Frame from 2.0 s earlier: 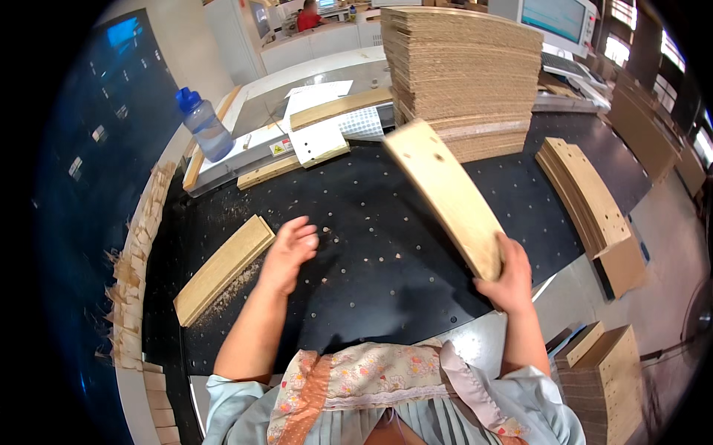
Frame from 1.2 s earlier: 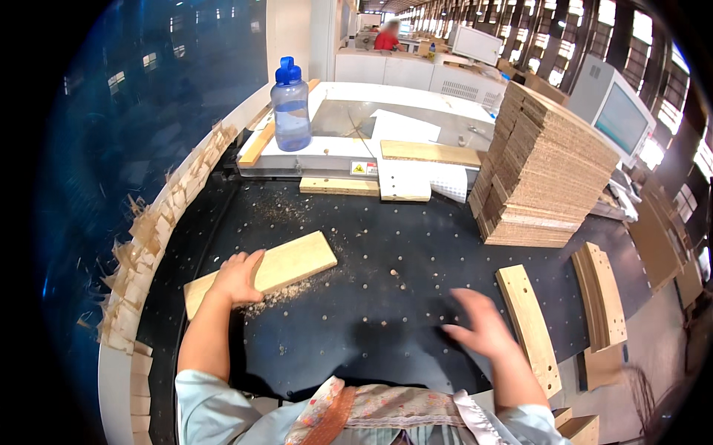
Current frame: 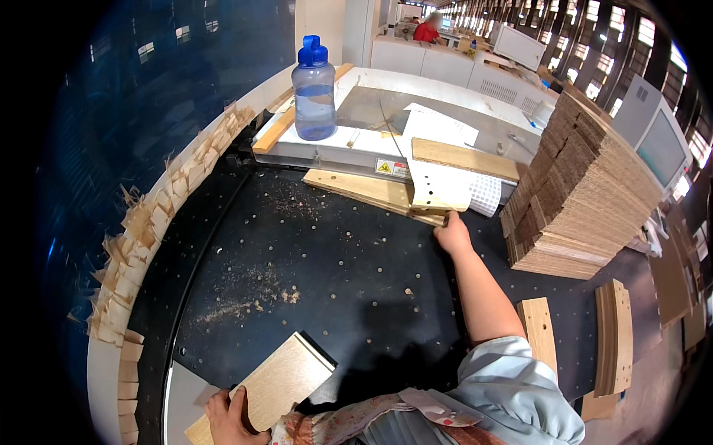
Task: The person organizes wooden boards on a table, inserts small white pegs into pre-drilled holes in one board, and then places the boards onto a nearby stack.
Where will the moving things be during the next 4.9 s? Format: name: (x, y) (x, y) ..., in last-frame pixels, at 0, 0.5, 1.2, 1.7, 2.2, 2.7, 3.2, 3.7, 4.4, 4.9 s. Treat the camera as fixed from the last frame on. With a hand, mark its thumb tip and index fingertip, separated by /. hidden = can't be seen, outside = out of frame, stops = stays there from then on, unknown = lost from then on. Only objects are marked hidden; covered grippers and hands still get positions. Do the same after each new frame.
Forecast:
pair of plain wooden boards: (267, 393) (262, 409) (268, 418) (272, 410) (294, 407) (352, 397) (412, 358) (397, 345) stops
drilled wooden board: (373, 191) (372, 192) (359, 195) (401, 222) (421, 242) (392, 295) (422, 297) stops
drilled wooden board: (373, 201) (367, 200) (353, 206) (385, 232) (410, 247) (392, 315) hidden hidden hidden hidden
yellow air blow gun with coiled hose: hidden (222, 390) (222, 390) (222, 390) (222, 390) (222, 390) (222, 390) (222, 390) (214, 410) (224, 426)
left hand: (267, 428)/(240, 388) (260, 444)/(235, 412) (253, 442)/(246, 419) (267, 438)/(248, 410) (300, 439)/(281, 401) (355, 421)/(377, 385) (411, 378)/(439, 346) (273, 414)/(274, 410) (228, 406)/(223, 403) outside
right hand: (433, 231)/(445, 217) (424, 232)/(434, 194) (418, 228)/(424, 189) (449, 283)/(467, 245) (443, 285)/(457, 247) (441, 341)/(446, 289) (461, 335)/(470, 283) (434, 346)/(443, 306) (429, 344)/(441, 307) (419, 343)/(430, 307)

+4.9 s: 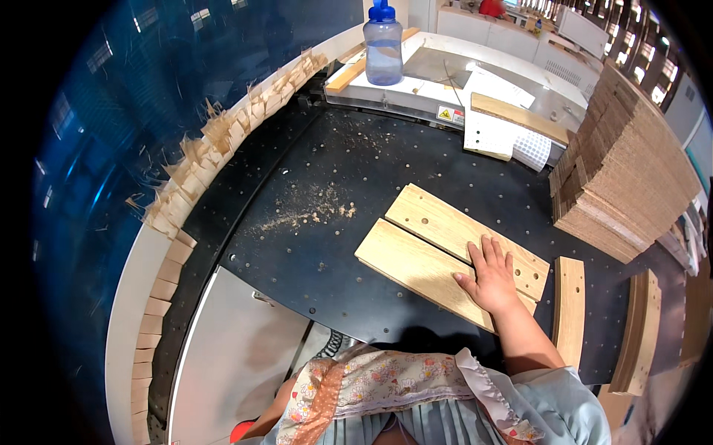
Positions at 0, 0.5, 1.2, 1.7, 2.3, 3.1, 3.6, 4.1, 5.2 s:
pair of plain wooden boards: (437, 275) (437, 275) (437, 275) (437, 275) (437, 275) (395, 293) (363, 161) (359, 121) (350, 114)
yellow air blow gun with coiled hose: (252, 331) (261, 345) (223, 338) (248, 305) hidden hidden hidden hidden hidden
left hand: (306, 384)/(298, 376) (263, 353)/(250, 348) (230, 350)/(223, 347) (261, 311)/(259, 307) (276, 276)/(274, 263) (383, 322)/(425, 291) (357, 183)/(389, 150) (367, 134)/(371, 128) (363, 110)/(358, 115)

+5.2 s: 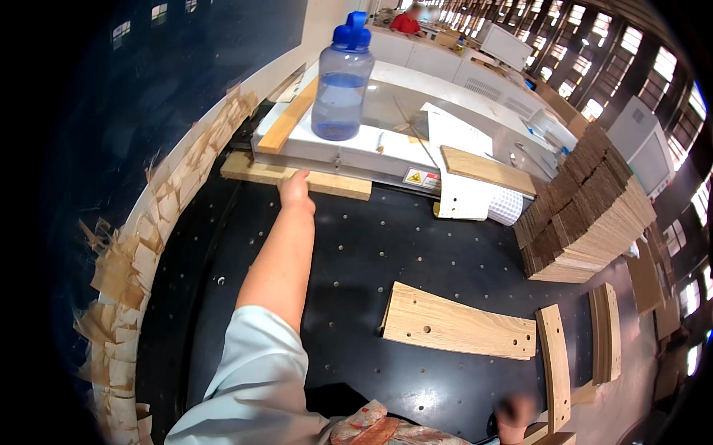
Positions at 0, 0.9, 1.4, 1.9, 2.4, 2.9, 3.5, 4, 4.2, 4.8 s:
pair of drilled wooden boards: (555, 367) (555, 367) (555, 367) (562, 368) (540, 376) (470, 382) (453, 373) (464, 368) (468, 364) (463, 361)
pair of plain wooden boards: (294, 178) (299, 179) (397, 251) stops
drilled wooden board: (460, 326) (460, 326) (474, 330) (431, 290) (384, 282) stops
drilled wooden board: (461, 308) (461, 308) (469, 345) (443, 311) (487, 322) stops
left hand: (307, 168)/(296, 171) (314, 171)/(293, 176) (432, 287)/(439, 237) (394, 310)/(420, 269) (449, 372)/(481, 335) (440, 412)/(462, 367) (409, 353)/(409, 317) (419, 408)/(450, 363) (422, 402)/(452, 356) (415, 403)/(447, 359)
right hand: (501, 410)/(510, 401) (498, 414)/(507, 407) (487, 412)/(495, 406) (545, 407)/(570, 384) (538, 421)/(550, 389) (506, 398)/(498, 371) (498, 388)/(501, 354) (519, 391)/(535, 366) stops

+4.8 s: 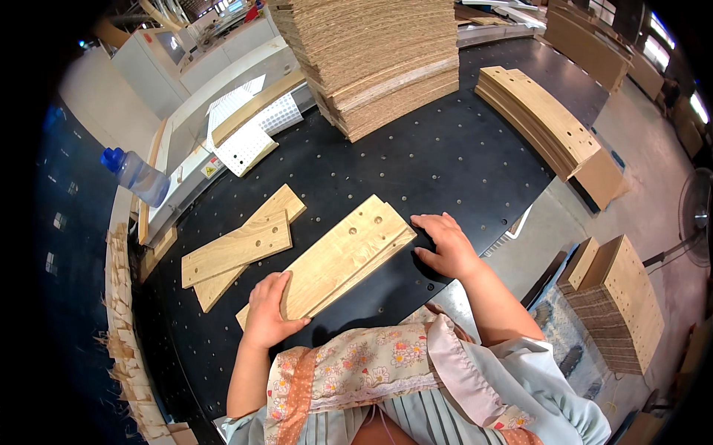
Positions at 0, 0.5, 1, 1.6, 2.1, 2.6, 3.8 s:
pair of drilled wooden boards: (331, 261) (335, 262) (330, 268) (322, 265) (311, 278) (307, 287) (296, 299)
left hand: (303, 323)/(287, 274) (307, 323)/(295, 273) (300, 320)/(294, 281) (290, 312)/(259, 270) (279, 314)/(258, 303) (285, 309)/(268, 293) (324, 288)/(297, 258)
right hand: (420, 251)/(417, 217) (421, 252)/(416, 219) (416, 246)/(412, 210) (393, 234)/(385, 193) (386, 248)/(370, 218) (381, 255)/(369, 229) (392, 246)/(376, 205)

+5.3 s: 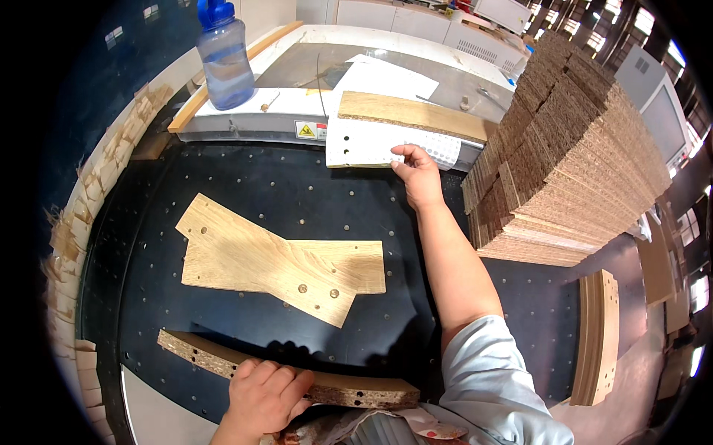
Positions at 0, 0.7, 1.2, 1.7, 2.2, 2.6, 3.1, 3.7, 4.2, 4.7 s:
white sheet of dot stickers: (362, 145) (356, 142) (358, 144) (359, 143) (361, 143) (358, 142) (359, 142) (358, 142) (351, 139) (346, 136)
right hand: (390, 165)/(391, 152) (387, 148)/(390, 141) (389, 149)/(391, 136) (392, 145)/(397, 137) (391, 143)/(396, 132) (390, 142)/(393, 136) (391, 143)/(396, 138) (393, 149)/(391, 138) (387, 146)/(385, 135) (384, 145)/(374, 133)

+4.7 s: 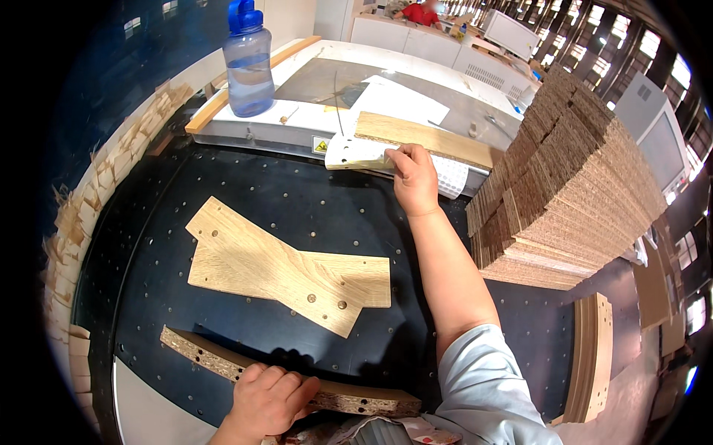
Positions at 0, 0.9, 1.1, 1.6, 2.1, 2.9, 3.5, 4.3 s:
white sheet of dot stickers: (362, 155) (360, 155) (361, 156) (359, 161) (365, 160) (368, 169) stops
left hand: (307, 404)/(313, 384) (309, 403)/(315, 384) (309, 402)/(315, 385) (309, 401)/(315, 385) (335, 234)/(317, 180) (345, 162)/(342, 152) (348, 158)/(346, 148) (351, 159)/(347, 151)
right hand: (398, 166)/(389, 154) (397, 165)/(394, 158) (398, 164)/(394, 159) (395, 168)/(393, 166) (394, 179)/(395, 176) (396, 183)/(395, 175) (403, 172)/(400, 170) (403, 175)/(401, 173)

